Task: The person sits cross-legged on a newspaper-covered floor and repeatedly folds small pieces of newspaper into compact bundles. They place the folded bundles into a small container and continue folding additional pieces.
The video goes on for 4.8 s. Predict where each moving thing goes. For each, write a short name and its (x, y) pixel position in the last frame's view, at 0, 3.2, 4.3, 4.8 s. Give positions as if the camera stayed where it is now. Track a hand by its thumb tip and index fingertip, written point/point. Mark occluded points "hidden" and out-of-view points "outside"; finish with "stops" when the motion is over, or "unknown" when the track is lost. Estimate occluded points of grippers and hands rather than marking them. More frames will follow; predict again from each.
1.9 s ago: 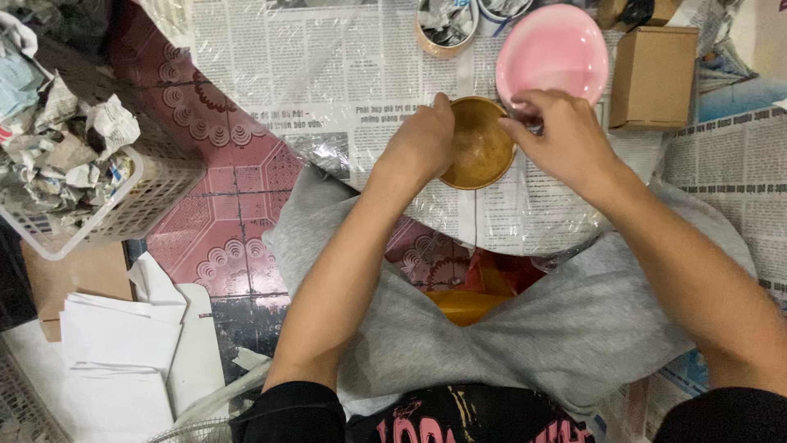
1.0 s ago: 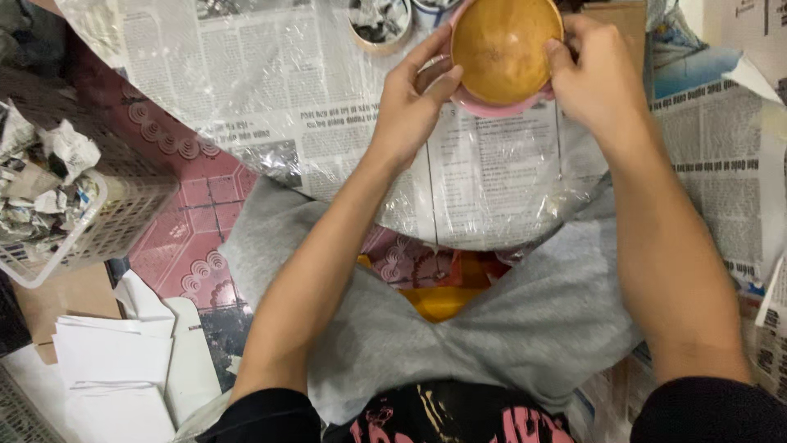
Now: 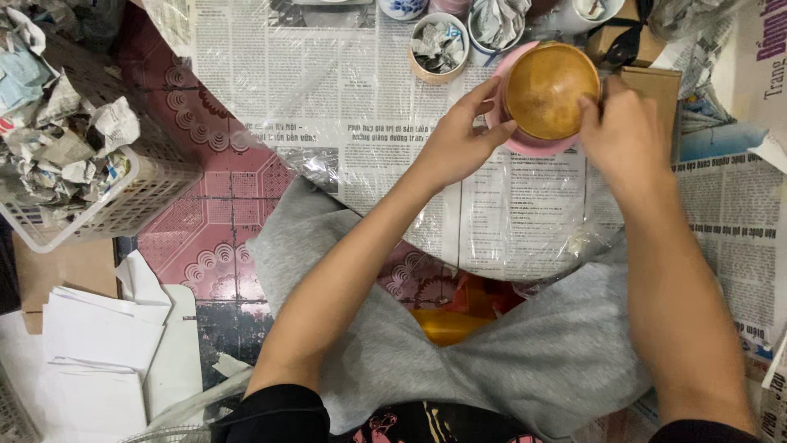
newspaper-wrapped bundle with yellow stripe: hidden hidden (244, 12) (352, 55)

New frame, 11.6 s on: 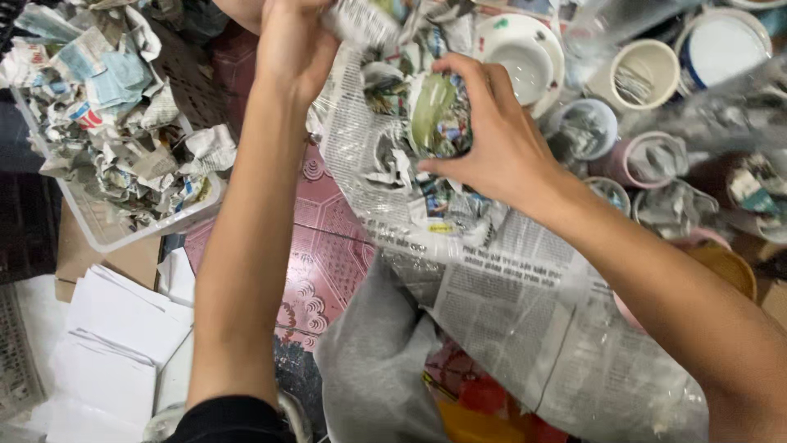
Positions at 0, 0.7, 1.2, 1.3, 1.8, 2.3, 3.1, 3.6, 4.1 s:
newspaper wrapping sheet with red lettering: (440, 113) (608, 323) (631, 359) (635, 354) (607, 358) (570, 350) (543, 348) (562, 324) (547, 315)
green and white newspaper-wrapped bundle: (369, 20) (431, 110) (427, 127) (414, 119) (414, 119) (414, 119) (414, 119) (414, 119) hidden
left hand: (333, 3)/outside (401, 93)/(399, 58) (433, 159)/(423, 124) (527, 263)/(532, 220) (596, 422)/(640, 338) (546, 384)/(602, 317) (519, 362)/(562, 295) (543, 316)/(551, 283) (535, 311)/(527, 261)
right hand: (425, 169)/(440, 67) (541, 346)/(650, 285) (675, 365)/(624, 319) (693, 356)/(617, 318) (661, 357)/(628, 315) (586, 378)/(593, 354) (574, 363)/(581, 344) (604, 323)/(612, 315) (568, 331)/(591, 319)

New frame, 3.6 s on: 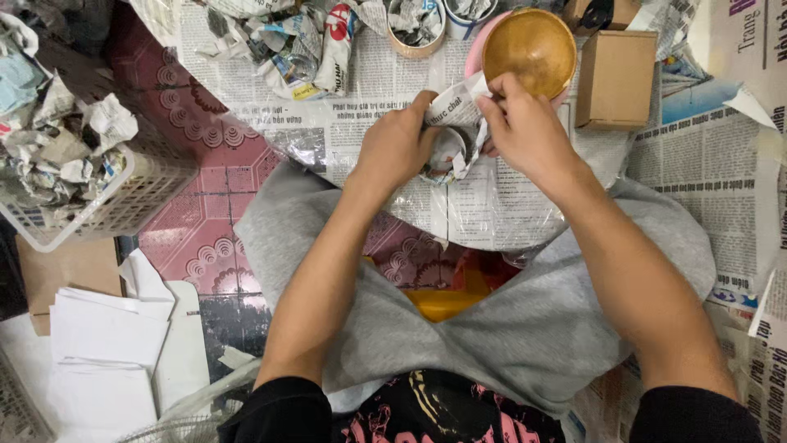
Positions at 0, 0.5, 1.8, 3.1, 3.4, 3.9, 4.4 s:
newspaper wrapping sheet with red lettering: (456, 126) (447, 130) (467, 185) (438, 139) (444, 137) (428, 145) (443, 147)
small white ceramic cup: (444, 151) (437, 157) (442, 215) (451, 192) (450, 181) (421, 174) (429, 183)
left hand: (439, 127)/(433, 95) (437, 133)/(413, 95) (439, 203)/(444, 188) (421, 162)/(450, 162) (427, 155)/(454, 158) (407, 148)/(445, 148) (424, 154)/(453, 156)
right hand: (479, 98)/(489, 97) (461, 126)/(478, 113) (496, 175)/(490, 166) (448, 203)/(456, 191) (459, 188)/(464, 184) (434, 256)/(434, 248) (463, 218)/(467, 190)

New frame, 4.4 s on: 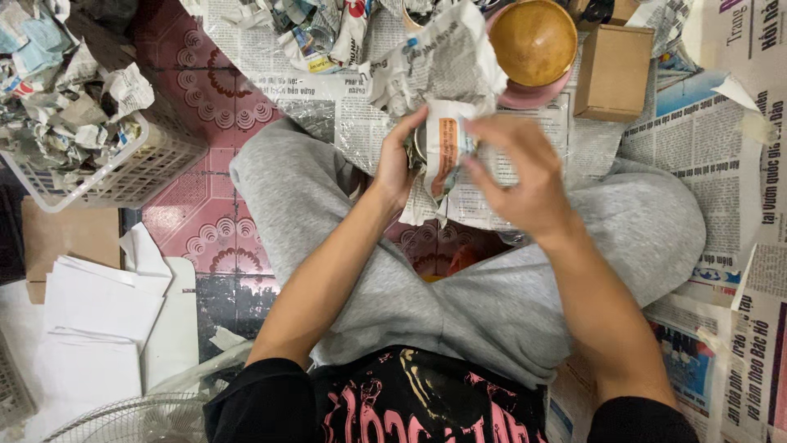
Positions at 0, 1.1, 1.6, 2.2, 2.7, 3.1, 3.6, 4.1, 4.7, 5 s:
newspaper wrapping sheet with red lettering: (440, 96) (459, 95) (467, 111) (414, 128) (417, 119) (414, 146) (440, 163) (441, 161) (469, 165) (462, 197)
small white ceramic cup: (425, 140) (441, 133) (460, 144) (509, 129) (508, 128) (518, 122) stops
left hand: (421, 108)/(451, 115) (418, 101)/(446, 109) (430, 116)/(439, 121) (372, 113)/(376, 104) (366, 102)/(370, 91) (373, 112)/(380, 84) (393, 124)/(401, 96) (374, 123)/(370, 130) (378, 208)/(401, 184) (431, 211)/(454, 194)
right hand: (457, 163)/(462, 132) (470, 174)/(476, 166) (479, 139)/(484, 121) (524, 128)/(531, 118) (520, 130)/(527, 114) (525, 120)/(539, 99) (491, 128)/(489, 99) (528, 129)/(513, 125) (507, 138)/(518, 95) (483, 161)/(485, 104)

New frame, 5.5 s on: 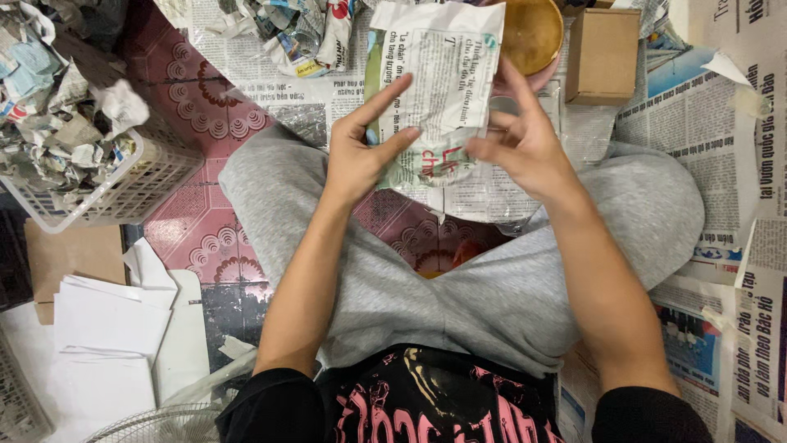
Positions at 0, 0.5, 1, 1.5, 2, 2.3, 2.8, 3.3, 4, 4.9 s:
newspaper wrapping sheet with red lettering: (433, 96) (430, 99) (449, 106) (445, 113) (448, 143) (452, 149) (457, 111) (458, 92) (447, 132) (469, 142)
left hand: (418, 138)/(407, 80) (418, 133)/(395, 66) (428, 144)/(414, 81) (420, 153)/(412, 96) (419, 147)/(415, 134) (422, 164)/(428, 126) (423, 153)/(436, 122) (427, 141)/(431, 102) (419, 134)/(415, 122) (429, 144)/(437, 131)
right hand: (472, 143)/(502, 58) (462, 138)/(505, 53) (461, 133)/(458, 105) (461, 154)/(463, 99) (471, 134)/(476, 114) (473, 131)/(474, 115) (468, 132)/(503, 63) (441, 153)/(440, 133) (463, 133)/(469, 111) (508, 135)/(495, 119)

